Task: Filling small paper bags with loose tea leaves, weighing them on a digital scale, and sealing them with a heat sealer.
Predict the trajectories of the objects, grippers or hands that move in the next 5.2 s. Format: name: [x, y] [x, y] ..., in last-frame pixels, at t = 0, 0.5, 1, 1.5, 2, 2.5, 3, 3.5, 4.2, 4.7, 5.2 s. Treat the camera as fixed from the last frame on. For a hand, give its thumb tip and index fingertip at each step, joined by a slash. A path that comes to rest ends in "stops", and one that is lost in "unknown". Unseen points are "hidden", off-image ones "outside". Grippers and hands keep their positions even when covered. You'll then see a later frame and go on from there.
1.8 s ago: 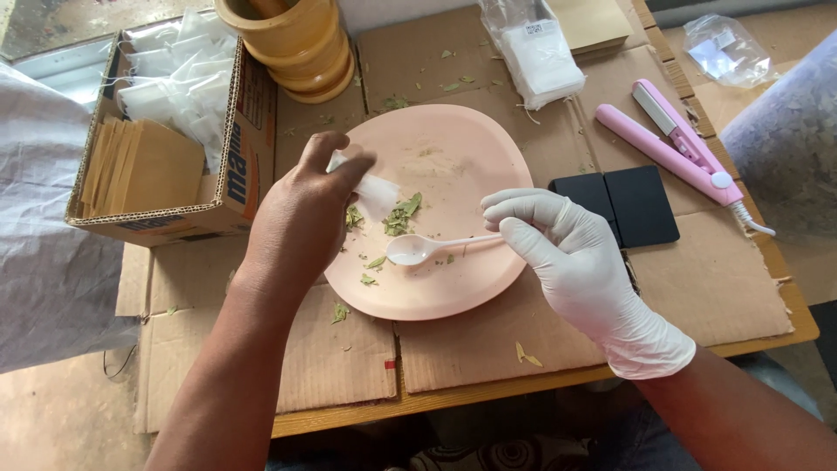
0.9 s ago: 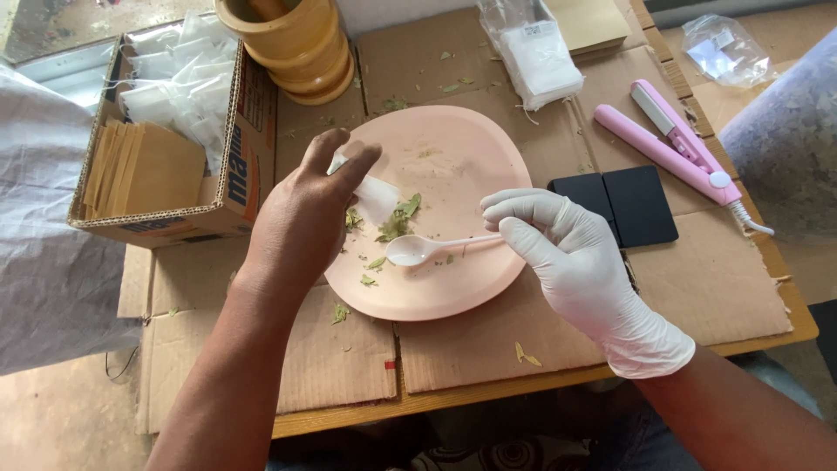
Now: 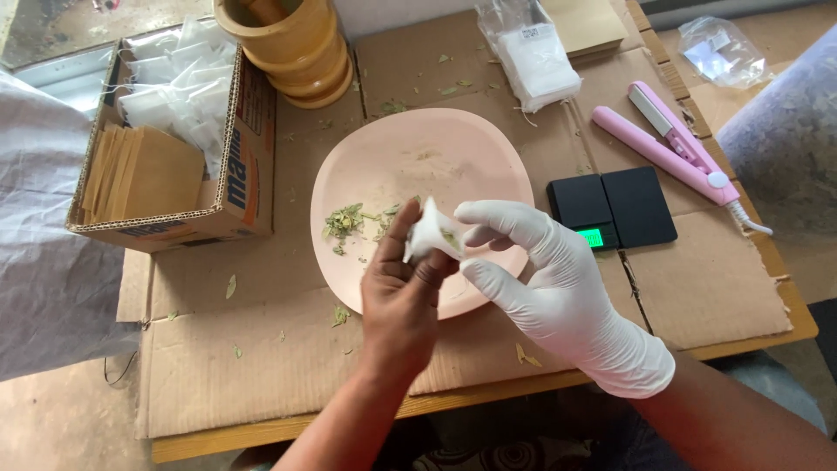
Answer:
white paper tea bag: [434, 235] [456, 248] [464, 257] [479, 245] [590, 174] [587, 180] [585, 182] [585, 182] [583, 181] [570, 177] [445, 250]
left hand: [442, 256]/[415, 204] [468, 283]/[427, 220] [476, 288]/[459, 250] [469, 291]/[459, 246] [374, 281]/[371, 249] [371, 269]/[371, 243] [373, 269]/[372, 242] [373, 269]/[373, 244] [376, 270]/[377, 247] [390, 269]/[392, 247] [467, 296]/[415, 226]
right hand: [467, 263]/[465, 213] [495, 234]/[481, 224] [496, 245]/[488, 239] [504, 236]/[483, 236] [614, 150]/[598, 126] [612, 159]/[588, 136] [621, 144]/[598, 110] [639, 123]/[628, 103] [599, 153]/[573, 142] [603, 154]/[576, 134] [473, 230]/[463, 208]

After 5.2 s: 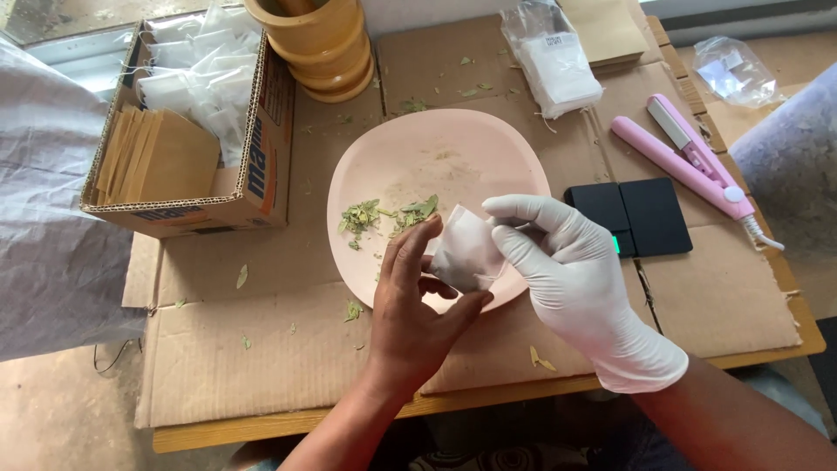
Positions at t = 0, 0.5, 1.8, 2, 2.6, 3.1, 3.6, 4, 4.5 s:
white paper tea bag: [467, 250] [457, 246] [433, 259] [429, 262] [441, 267] [450, 269] [446, 270] stops
left hand: [485, 297]/[438, 225] [458, 285]/[434, 219] [443, 280]/[412, 230] [440, 277]/[418, 259] [434, 264]/[429, 269] [447, 273]/[439, 259] [448, 273]/[435, 269] [443, 272]/[435, 267] [453, 288]/[435, 235]
right hand: [497, 231]/[488, 208] [493, 233]/[486, 210] [461, 270]/[458, 236] [463, 271]/[460, 236] [465, 266]/[455, 239] [462, 267]/[455, 245] [458, 266]/[448, 241] [454, 269]/[453, 259] [454, 263]/[457, 267]

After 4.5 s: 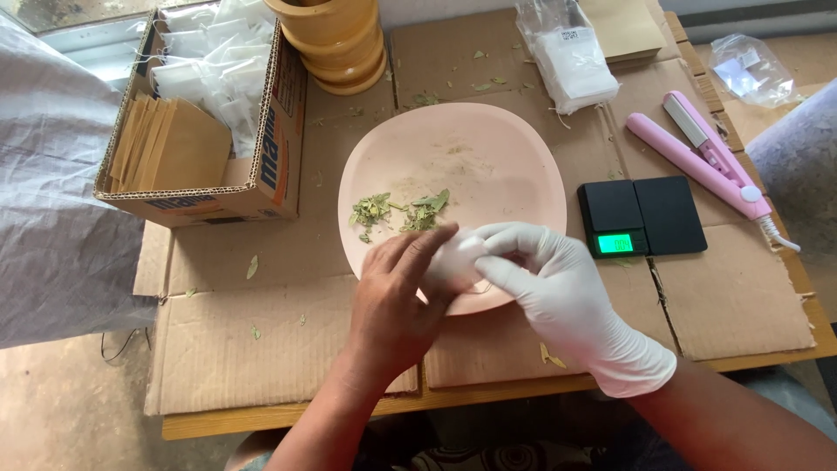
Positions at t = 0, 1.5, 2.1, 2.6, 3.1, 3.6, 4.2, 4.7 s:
white paper tea bag: [455, 263] [397, 196] [377, 189] [339, 200] [393, 204] [475, 230] [488, 255] [591, 191]
left hand: [466, 283]/[451, 229] [386, 206]/[400, 180] [375, 211]/[370, 167] [324, 218]/[335, 176] [368, 229]/[357, 171] [457, 270]/[431, 200] [489, 281]/[485, 242] [422, 260]/[424, 231]
right hand: [469, 258]/[472, 261] [540, 208]/[523, 196] [545, 210]/[526, 197] [481, 257]/[474, 239] [472, 259]/[463, 223] [506, 212]/[504, 199] [523, 236]/[511, 221] [628, 172]/[621, 151]

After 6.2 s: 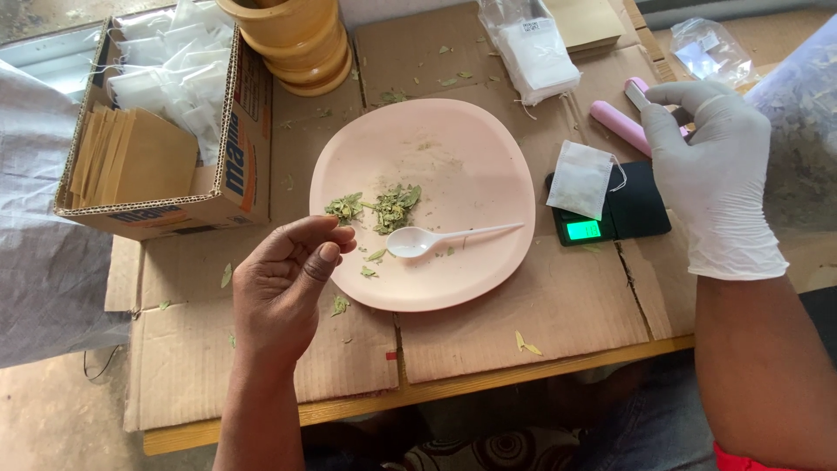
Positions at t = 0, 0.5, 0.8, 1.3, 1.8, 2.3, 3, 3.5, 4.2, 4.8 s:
white paper tea bag: [581, 179] [581, 179] [581, 179] [581, 179] [579, 178] [576, 181] [376, 247] [365, 243] [365, 233] [338, 222]
white plastic spoon: [443, 237] [443, 237] [443, 237] [443, 237] [443, 237] [443, 237] [443, 237] [443, 237] [443, 237] [450, 206]
left hand: [330, 248]/[332, 222] [331, 249]/[333, 223] [333, 250]/[335, 223] [334, 249]/[336, 223] [331, 248]/[334, 223] [330, 248]/[332, 223] [395, 266]/[363, 225] [357, 249]/[349, 248] [340, 235]/[356, 222] [319, 225]/[331, 210]
right hand: [642, 98]/[640, 98] [651, 109]/[642, 98] [622, 122]/[608, 117] [617, 134]/[599, 117] [603, 156]/[586, 152] [615, 154]/[588, 145] [403, 232]/[389, 216] [414, 241]/[398, 219] [410, 227]/[393, 195] [453, 213]/[453, 207]

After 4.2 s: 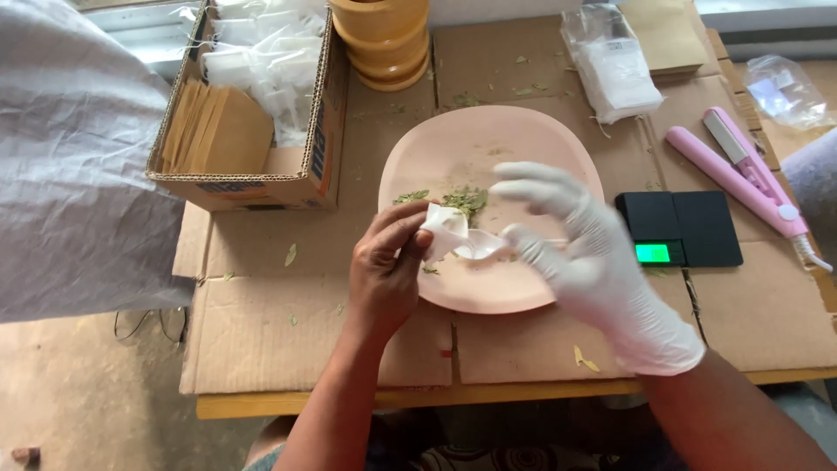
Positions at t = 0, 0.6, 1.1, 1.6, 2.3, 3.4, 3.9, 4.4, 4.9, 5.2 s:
white paper tea bag: [446, 230] [417, 217] [412, 215] [439, 229] [424, 221] [427, 222] [434, 217] stops
white plastic spoon: [497, 243] [507, 214] [480, 157] [463, 175] [469, 188] [466, 201] [494, 166] [490, 171] [468, 180] [441, 177]
left hand: [425, 229]/[439, 218] [401, 217]/[411, 204] [394, 215]/[402, 206] [422, 226]/[421, 241] [407, 215]/[406, 232] [408, 216]/[408, 235] [419, 215]/[423, 219] [419, 219]/[426, 223] [420, 218]/[428, 216] [417, 216]/[425, 210]
right hand: [506, 229]/[495, 196] [523, 220]/[524, 215] [511, 122]/[478, 152] [494, 143]/[470, 171] [481, 172]/[469, 184] [475, 199]/[469, 198] [516, 155]/[507, 156] [504, 157]/[494, 163] [527, 138]/[500, 168] [499, 117]/[501, 158]

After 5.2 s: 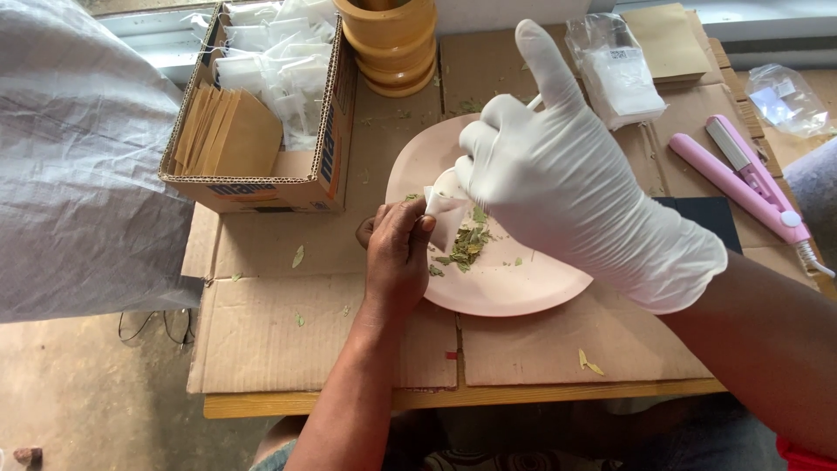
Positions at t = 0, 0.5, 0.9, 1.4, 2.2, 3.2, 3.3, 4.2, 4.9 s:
white paper tea bag: [443, 218] [435, 214] [431, 210] [436, 214] [659, 195] [668, 201] stops
white plastic spoon: [452, 179] [438, 180] [476, 144] [504, 197] [522, 198] stops
left hand: [427, 218]/[435, 212] [423, 218]/[421, 200] [417, 212]/[414, 203] [430, 211]/[426, 211] [422, 218]/[426, 209] [431, 226]/[435, 220] stops
right hand: [511, 120]/[512, 161] [498, 131]/[499, 170] [556, 112]/[507, 123] [513, 201]/[510, 180] [704, 180]/[685, 188] [704, 176]/[693, 178] [717, 176]/[707, 165] [727, 163]/[712, 159] [735, 167]/[716, 163]

